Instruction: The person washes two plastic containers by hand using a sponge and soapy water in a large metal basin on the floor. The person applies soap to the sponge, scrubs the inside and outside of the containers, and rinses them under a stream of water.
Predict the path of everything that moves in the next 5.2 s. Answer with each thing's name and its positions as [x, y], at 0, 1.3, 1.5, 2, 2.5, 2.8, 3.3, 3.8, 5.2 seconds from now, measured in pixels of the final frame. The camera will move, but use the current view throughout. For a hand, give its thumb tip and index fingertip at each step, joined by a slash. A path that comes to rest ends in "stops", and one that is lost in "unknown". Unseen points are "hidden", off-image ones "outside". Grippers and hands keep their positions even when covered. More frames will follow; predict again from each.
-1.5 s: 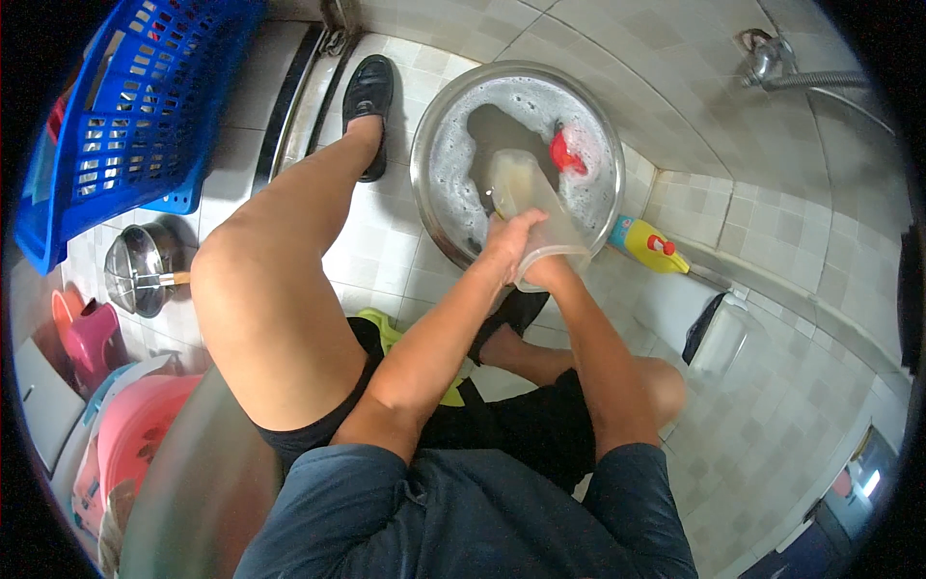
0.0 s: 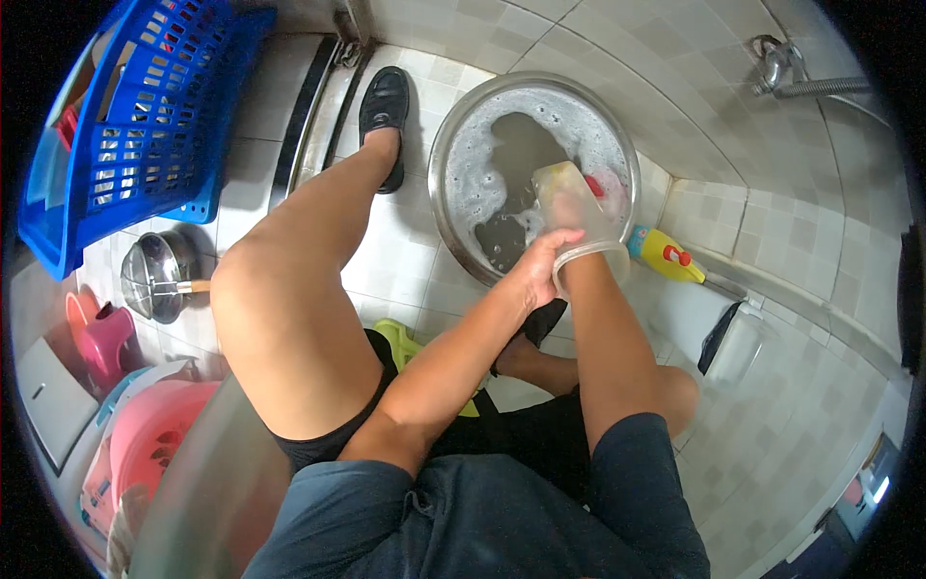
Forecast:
tall clear plastic container: [579, 224] [547, 191] [566, 186] [558, 194] [545, 191] [537, 186] [532, 179] [542, 193] [537, 187]
yellow-edged silver scrubbing sponge: [556, 181] [567, 238] [557, 221] [579, 243] [574, 250] [557, 259] [578, 277] [559, 275] [568, 239]
left hand: [612, 235]/[625, 249] [558, 181]/[570, 197] [544, 171]/[562, 193] [557, 181]/[580, 191] [552, 192]/[559, 194] [545, 195]/[549, 194] [523, 173]/[540, 191] [516, 187]/[547, 197] [507, 192]/[507, 166]
right hand: [591, 210]/[593, 187] [567, 262]/[564, 236] [557, 239]/[554, 219] [578, 273]/[575, 239] [569, 288]/[570, 248] [552, 296]/[558, 252] [583, 289]/[584, 281] [562, 255]/[562, 239] [560, 247]/[559, 232]

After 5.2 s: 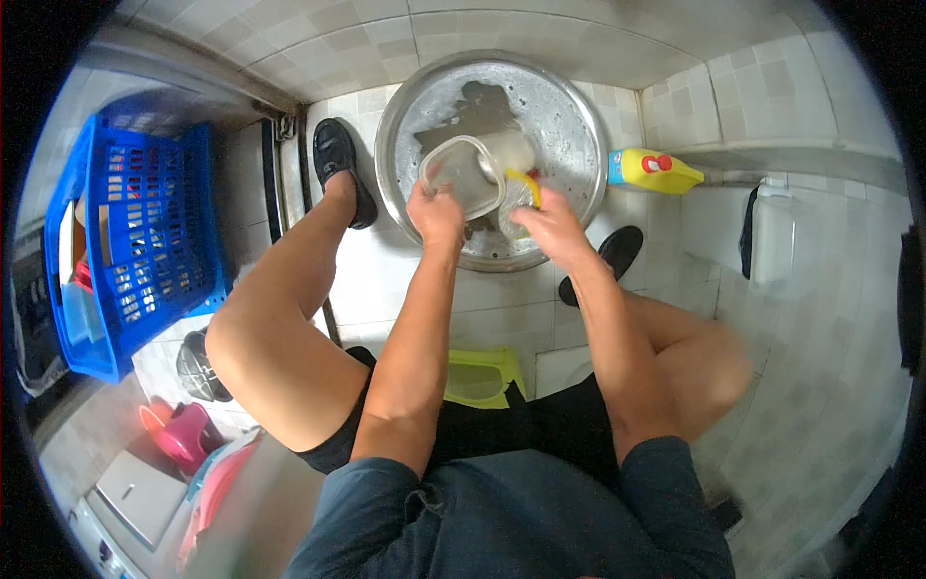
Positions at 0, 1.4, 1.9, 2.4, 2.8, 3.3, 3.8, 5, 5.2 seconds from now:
yellow-edged silver scrubbing sponge: [519, 201] [538, 170] [531, 214] [520, 167] [491, 182] [497, 202] [529, 180] [526, 164] [525, 169]
left hand: [450, 185]/[440, 163] [455, 183]/[447, 155] [435, 182]/[422, 164] [429, 182]/[419, 169] [431, 175]/[423, 163] [434, 179]/[427, 168] [435, 172]/[430, 163] [465, 169]/[463, 156] [455, 175]/[451, 172]
right hand: [514, 212]/[509, 198] [528, 181]/[543, 171] [535, 199]/[541, 196] [522, 166]/[516, 158] [487, 178]/[488, 175] [500, 196]/[502, 201] [528, 181]/[521, 175] [522, 175]/[533, 162] [509, 178]/[528, 169]

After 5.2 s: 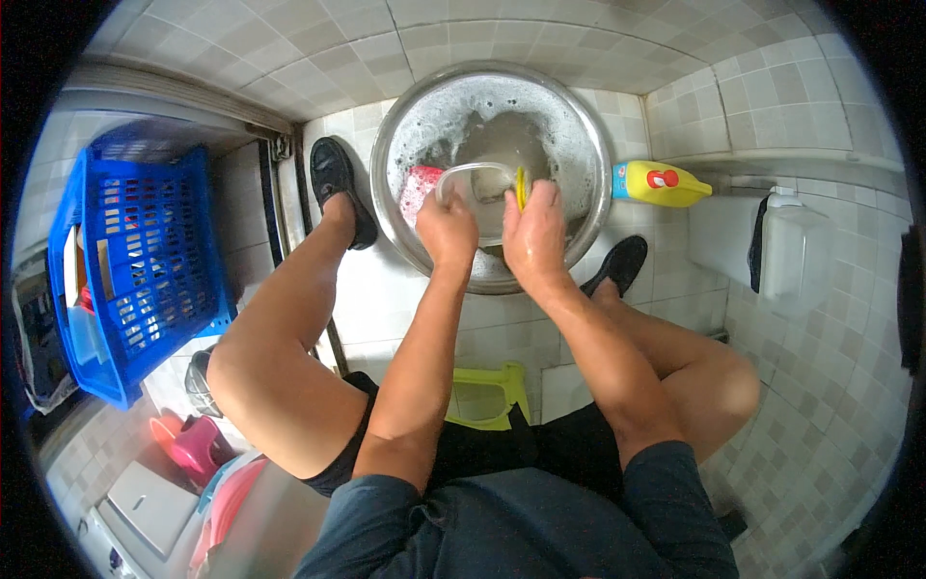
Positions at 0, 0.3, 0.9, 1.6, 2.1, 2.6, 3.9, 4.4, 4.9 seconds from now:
tall clear plastic container: [483, 187] [477, 185] [467, 173] [468, 185] [520, 182] [503, 181] [517, 188] [557, 195] [496, 190]
yellow-edged silver scrubbing sponge: [521, 190] [497, 192] [516, 207] [512, 219] [580, 198] [581, 202] [524, 214] [531, 154] [532, 261]
left hand: [449, 196]/[445, 192] [452, 208]/[440, 203] [433, 184]/[430, 186] [455, 210]/[458, 210] [459, 187]/[529, 185] [466, 179]/[524, 185] [518, 195]/[539, 199] [540, 206]/[561, 216] [511, 209]/[520, 208]
right hand: [505, 200]/[524, 190] [504, 203]/[510, 187] [493, 211]/[514, 205] [496, 215]/[515, 217] [564, 196]/[571, 177] [577, 193]/[582, 185] [525, 209]/[511, 208] [509, 196]/[504, 180] [535, 246]/[522, 241]

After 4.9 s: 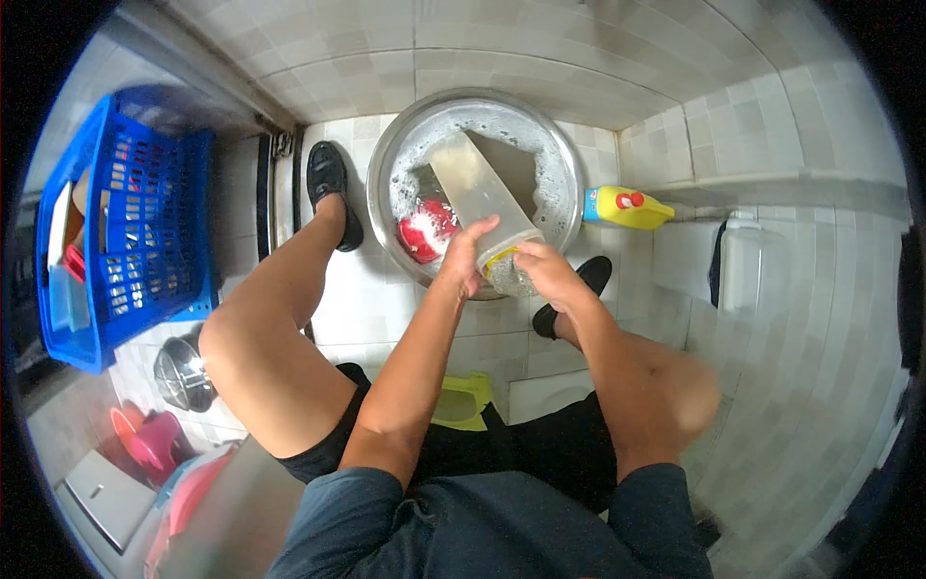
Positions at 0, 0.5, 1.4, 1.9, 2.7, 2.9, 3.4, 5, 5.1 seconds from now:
tall clear plastic container: [480, 203] [431, 112] [474, 152] [474, 177] [475, 206] [487, 213] [505, 216] [499, 218] [495, 219]
yellow-edged silver scrubbing sponge: [508, 269] [522, 269] [511, 231] [506, 249] [483, 248] [463, 202] [483, 206] [469, 194] [467, 195]
left hand: [493, 219]/[500, 221] [482, 192]/[399, 138] [491, 212]/[437, 167] [463, 175]/[468, 186] [466, 201]/[495, 210] [489, 208]/[508, 218] [508, 212]/[524, 225] [509, 227]/[478, 238] [508, 226]/[476, 235]
right hand: [512, 255]/[499, 251] [534, 253]/[524, 245] [501, 241]/[514, 235] [502, 242]/[504, 238] [478, 228]/[467, 227] [470, 217]/[464, 216] [493, 225]/[486, 207] [479, 224]/[480, 218] [479, 224]/[480, 219]

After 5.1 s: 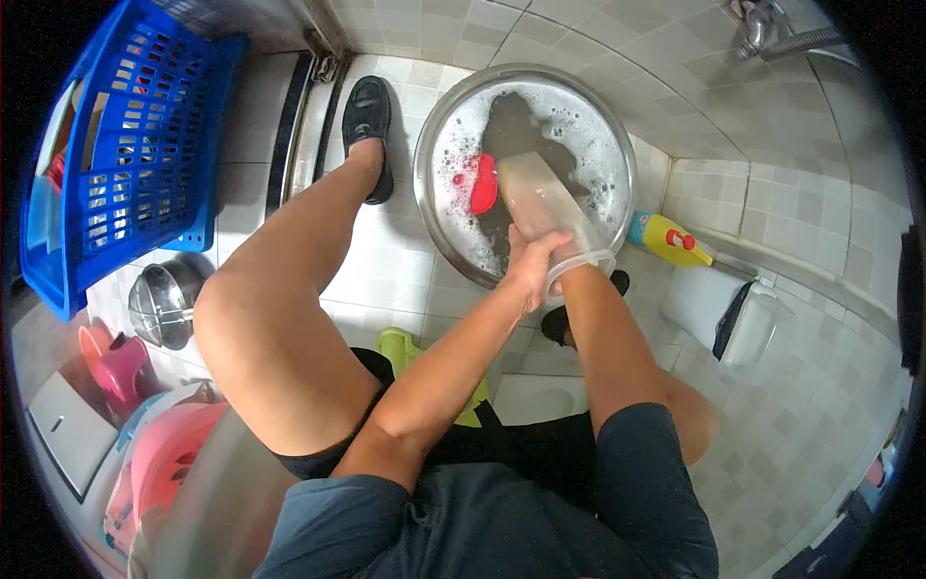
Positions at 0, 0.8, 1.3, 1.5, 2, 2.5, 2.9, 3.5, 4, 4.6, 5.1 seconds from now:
tall clear plastic container: [551, 219] [546, 204] [542, 212] [559, 224] [540, 214] [561, 217] [551, 223] [570, 221] [540, 202] [551, 213] [542, 208]
yellow-edged silver scrubbing sponge: [517, 178] [540, 258] [539, 279] [545, 232] [522, 221] [553, 278] [530, 265] [546, 185] [527, 261] [534, 180] [525, 266]
left hand: [568, 234]/[522, 226] [542, 198]/[512, 203] [543, 206]/[554, 215] [556, 216]/[562, 224] [546, 207]/[544, 219] [535, 208]/[554, 216] [538, 219]/[557, 227] [560, 217]/[569, 223] [542, 212]/[522, 199] [569, 221]/[524, 206] [537, 199]/[545, 209]
right hand: [521, 212]/[523, 206] [531, 266]/[537, 253] [536, 290]/[533, 269] [533, 252]/[533, 232] [513, 242]/[510, 218] [552, 279]/[534, 260] [535, 261]/[530, 242] [528, 211]/[524, 205] [532, 263]/[525, 239] [534, 226]/[529, 207] [531, 262]/[521, 255]

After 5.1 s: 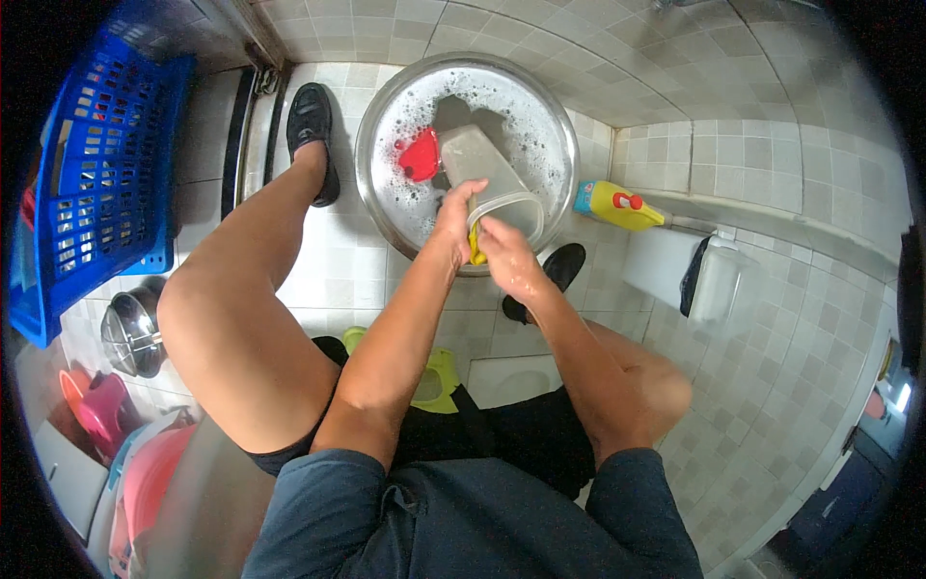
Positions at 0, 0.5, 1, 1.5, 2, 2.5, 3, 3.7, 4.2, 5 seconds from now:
tall clear plastic container: [488, 187] [499, 183] [510, 182] [489, 192] [478, 188] [479, 192] [480, 186] [485, 187] stops
yellow-edged silver scrubbing sponge: [476, 243] [496, 235] [531, 207] [549, 222] [511, 241] [534, 232] [491, 245] [506, 237] [520, 237] [518, 238]
left hand: [480, 178]/[491, 188] [491, 165]/[511, 181] [500, 186]/[513, 204] [508, 195]/[511, 195] [489, 199]/[493, 196] [484, 207]/[496, 206] [482, 188]/[493, 197] [487, 184]/[507, 191] [484, 181]/[501, 196] [477, 185]/[507, 194]
right hand: [481, 239]/[471, 234] [496, 252]/[500, 225] [525, 212]/[533, 208] [557, 210]/[543, 211] [520, 224]/[511, 231] [554, 219]/[530, 215] [493, 250]/[500, 242] [505, 239]/[513, 241] [520, 235]/[524, 238] [513, 241]/[523, 240]

